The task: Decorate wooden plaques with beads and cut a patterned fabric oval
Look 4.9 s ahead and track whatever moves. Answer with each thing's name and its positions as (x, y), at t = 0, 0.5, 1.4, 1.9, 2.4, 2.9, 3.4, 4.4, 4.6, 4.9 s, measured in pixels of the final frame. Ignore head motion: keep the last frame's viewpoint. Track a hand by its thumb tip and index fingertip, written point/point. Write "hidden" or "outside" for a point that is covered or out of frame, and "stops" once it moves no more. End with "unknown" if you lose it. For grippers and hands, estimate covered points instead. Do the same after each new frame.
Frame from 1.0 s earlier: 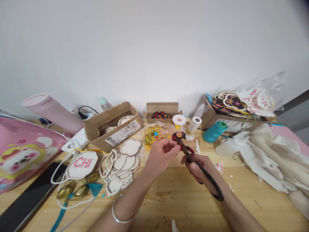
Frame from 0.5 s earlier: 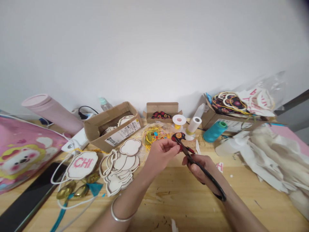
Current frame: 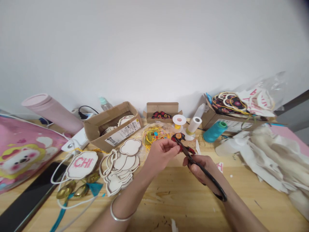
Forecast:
black scissors: (197, 164) (198, 165) (198, 161) (194, 156) (184, 156) (182, 155) (190, 152) (193, 170) (191, 173) (190, 172)
dark patterned fabric oval: (182, 143) (183, 144) (174, 159) stops
left hand: (182, 148)/(179, 150) (181, 147)/(178, 151) (166, 141)/(166, 145) (149, 137)/(153, 137) (166, 162)/(170, 163) (155, 140)/(156, 141) (167, 146)/(165, 144) (174, 157)/(166, 143) stops
right hand: (190, 165)/(189, 170) (190, 166)/(189, 173) (196, 155)/(188, 161) (186, 153)/(184, 157) (181, 157)/(181, 153) (180, 156)/(179, 153) (180, 150)/(180, 146) (183, 174)/(177, 170) (182, 176)/(178, 176) (182, 178)/(179, 177)

